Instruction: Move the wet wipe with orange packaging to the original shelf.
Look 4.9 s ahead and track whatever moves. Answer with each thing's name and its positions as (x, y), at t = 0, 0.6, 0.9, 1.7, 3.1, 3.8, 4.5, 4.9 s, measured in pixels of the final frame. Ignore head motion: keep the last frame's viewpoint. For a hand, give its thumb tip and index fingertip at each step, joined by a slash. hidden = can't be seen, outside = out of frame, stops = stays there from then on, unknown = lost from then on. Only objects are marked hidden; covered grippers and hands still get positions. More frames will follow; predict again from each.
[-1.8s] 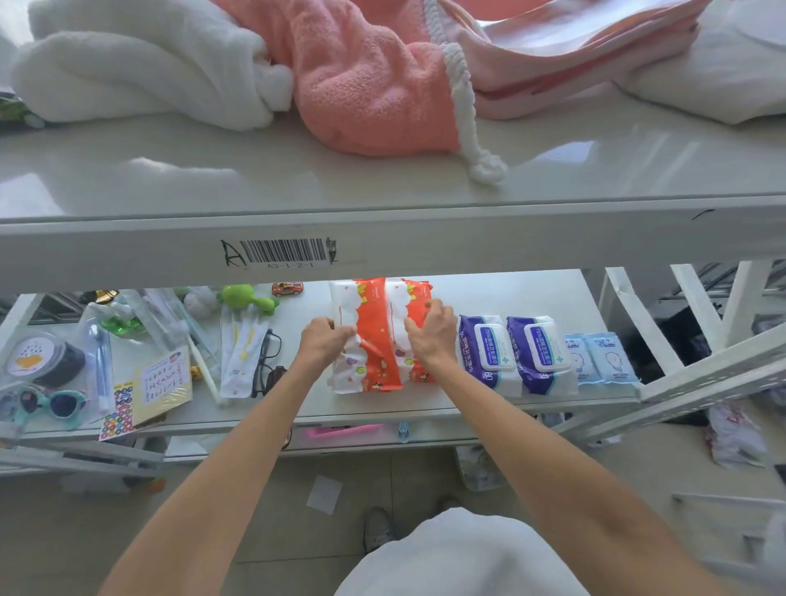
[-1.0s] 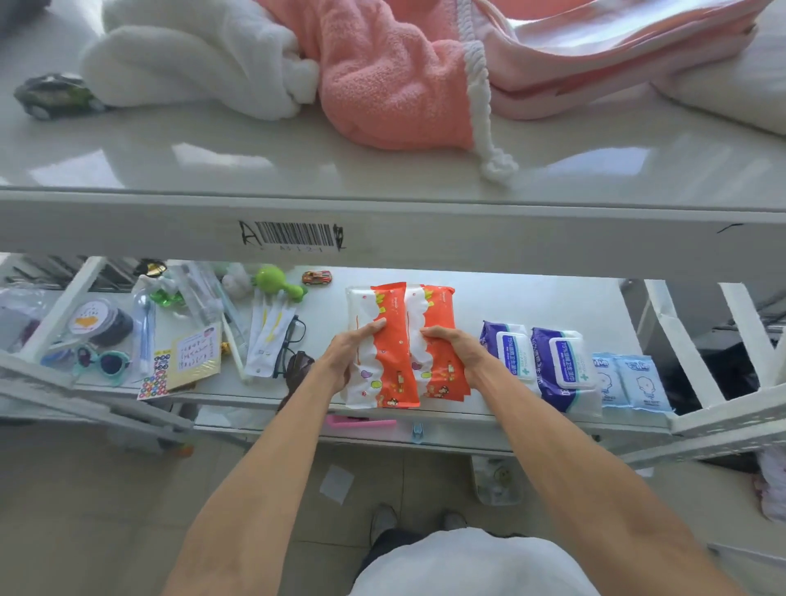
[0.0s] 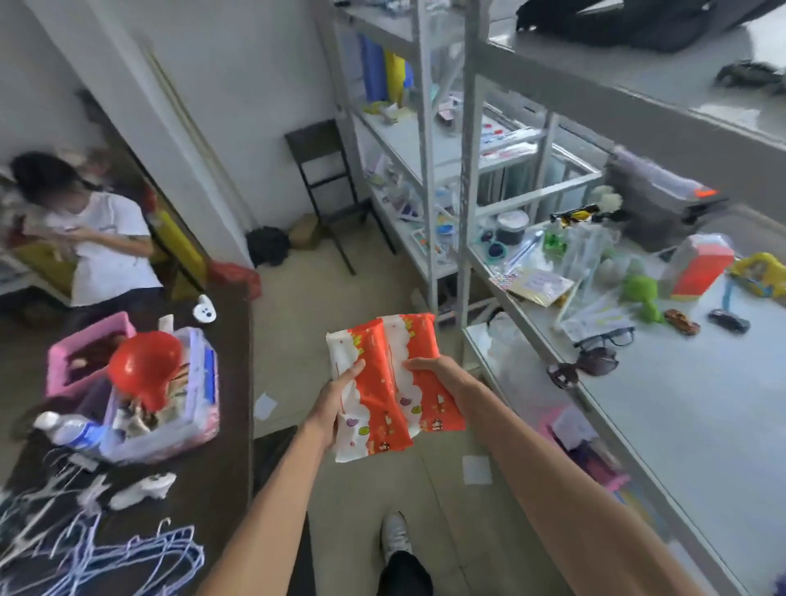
orange and white wet wipe pack: (367, 390) (282, 316) (286, 276) (268, 200) (383, 110) (398, 119) (395, 106) hidden
orange and white wet wipe pack: (425, 372) (323, 296) (320, 257) (291, 182) (395, 110) (402, 120) (402, 115) hidden
left hand: (368, 362)/(379, 376) (277, 288)/(292, 305) (281, 251)/(290, 264) (265, 181)/(273, 193) (389, 101)/(392, 111) (408, 100)/(412, 117) (401, 137)/(401, 140) (367, 181)/(365, 185)
right hand: (404, 370)/(404, 372) (308, 294)/(316, 302) (307, 256)/(311, 265) (281, 181)/(286, 192) (399, 112)/(402, 123) (414, 121)/(428, 127) (400, 155)/(404, 158) (337, 212)/(338, 206)

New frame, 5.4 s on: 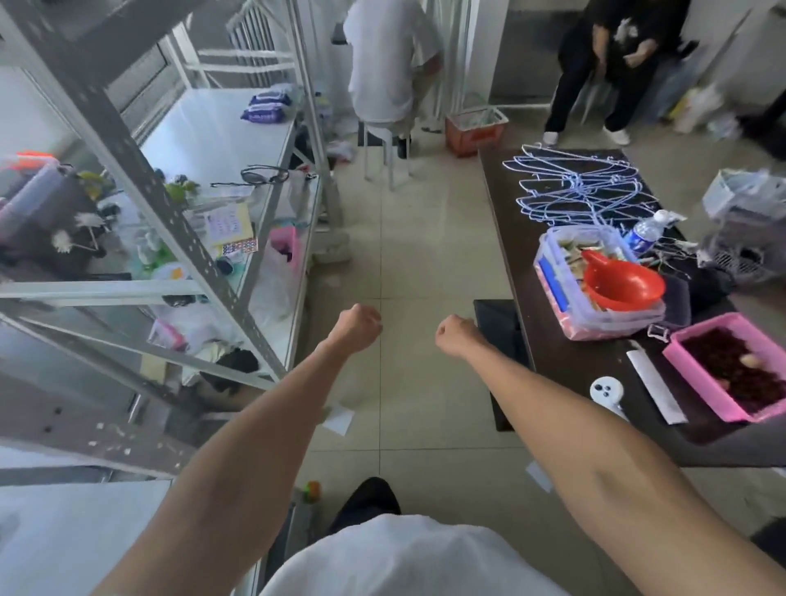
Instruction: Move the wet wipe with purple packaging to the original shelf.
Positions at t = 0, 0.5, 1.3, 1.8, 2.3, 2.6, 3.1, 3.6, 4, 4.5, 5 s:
purple and white wet wipe pack: (264, 114) (264, 114) (264, 114) (264, 114) (264, 114) (266, 114) (267, 113) (305, 127) (394, 162) (436, 204) (461, 312)
purple and white wet wipe pack: (271, 100) (271, 100) (271, 100) (271, 100) (271, 100) (272, 99) (273, 101) (289, 106) (365, 156) (402, 200) (418, 299)
left hand: (374, 325)/(379, 323) (372, 230)/(374, 233) (352, 114)/(358, 124) (338, 117)/(340, 128) (267, 92)/(267, 96) (265, 108)/(265, 126) (267, 107)/(263, 121) (298, 120)/(293, 136) (389, 159)/(392, 174) (429, 205)/(431, 214) (451, 312)/(456, 328)
right hand: (443, 338)/(441, 343) (432, 235)/(426, 243) (390, 129)/(388, 133) (360, 101)/(356, 105) (299, 87)/(295, 90) (271, 93)/(274, 94) (268, 96)/(271, 103) (292, 101)/(289, 115) (372, 148)/(371, 164) (410, 198)/(410, 206) (423, 310)/(431, 301)

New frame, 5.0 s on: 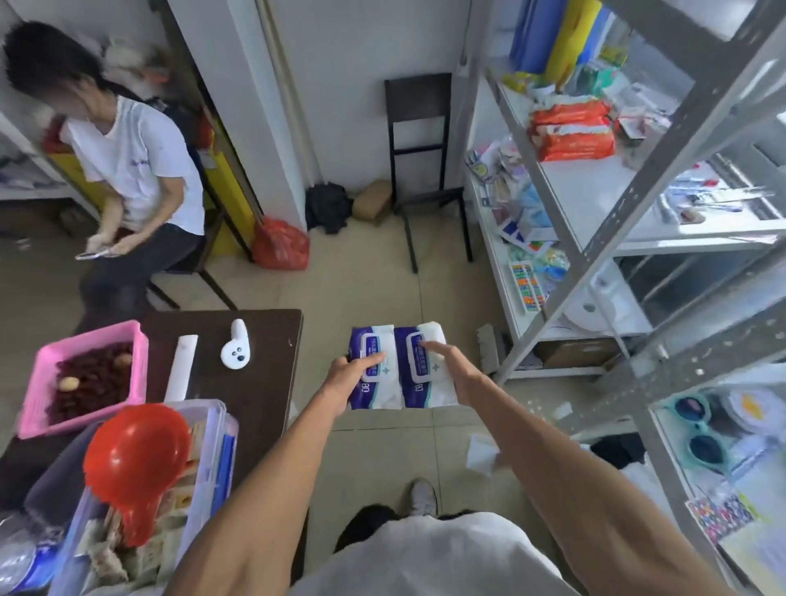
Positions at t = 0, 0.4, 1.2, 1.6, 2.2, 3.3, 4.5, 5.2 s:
purple and white wet wipe pack: (375, 367) (371, 263) (428, 152) (529, 131) (584, 169) (577, 162) stops
purple and white wet wipe pack: (425, 365) (410, 260) (455, 158) (545, 166) (585, 195) (584, 183) stops
left hand: (387, 360)/(380, 364) (376, 256)/(374, 260) (436, 140)/(434, 154) (530, 125)/(541, 135) (583, 166)/(591, 157) (544, 214)/(541, 221) (514, 551)/(531, 582) outside
right hand: (420, 348)/(410, 362) (402, 244)/(398, 256) (455, 145)/(449, 150) (546, 148)/(540, 164) (592, 181)/(589, 202) (535, 249)/(528, 248) (420, 581)/outside outside

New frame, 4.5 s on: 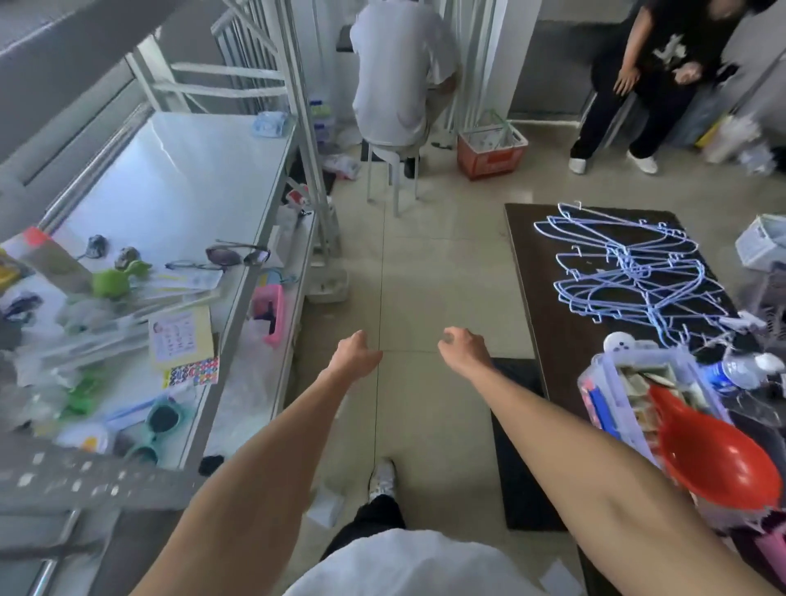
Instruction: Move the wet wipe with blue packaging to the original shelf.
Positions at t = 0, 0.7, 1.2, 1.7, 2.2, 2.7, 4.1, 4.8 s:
small light blue wet wipe pack: (269, 129) (269, 129) (269, 129) (266, 125) (265, 127) (277, 155) (405, 424) outside
small light blue wet wipe pack: (274, 118) (274, 118) (274, 118) (274, 118) (266, 123) (263, 137) (366, 420) outside
left hand: (374, 355)/(364, 344) (376, 203)/(366, 202) (323, 151)/(327, 152) (269, 117)/(267, 142) (270, 127)/(261, 135) (277, 150)/(273, 162) (400, 420)/(407, 435) outside
right hand: (444, 342)/(448, 333) (417, 188)/(418, 187) (359, 141)/(357, 144) (295, 108)/(291, 114) (271, 126)/(263, 120) (273, 137)/(267, 134) (378, 417)/(378, 417) outside

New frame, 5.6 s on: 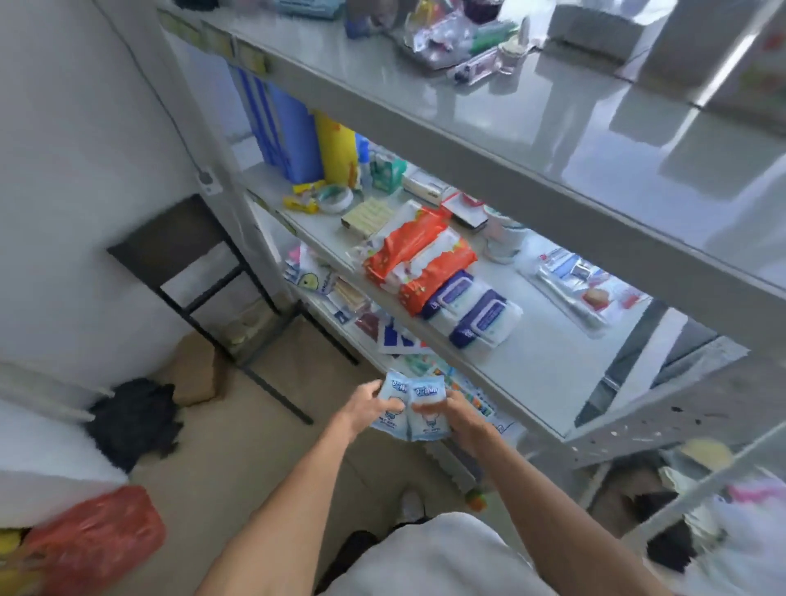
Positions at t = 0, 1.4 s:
small light blue wet wipe pack: (393, 404) (529, 349)
small light blue wet wipe pack: (429, 408) (564, 363)
left hand: (402, 411)/(399, 395) (512, 374)/(524, 337)
right hand: (415, 413)/(409, 399) (553, 360)/(592, 364)

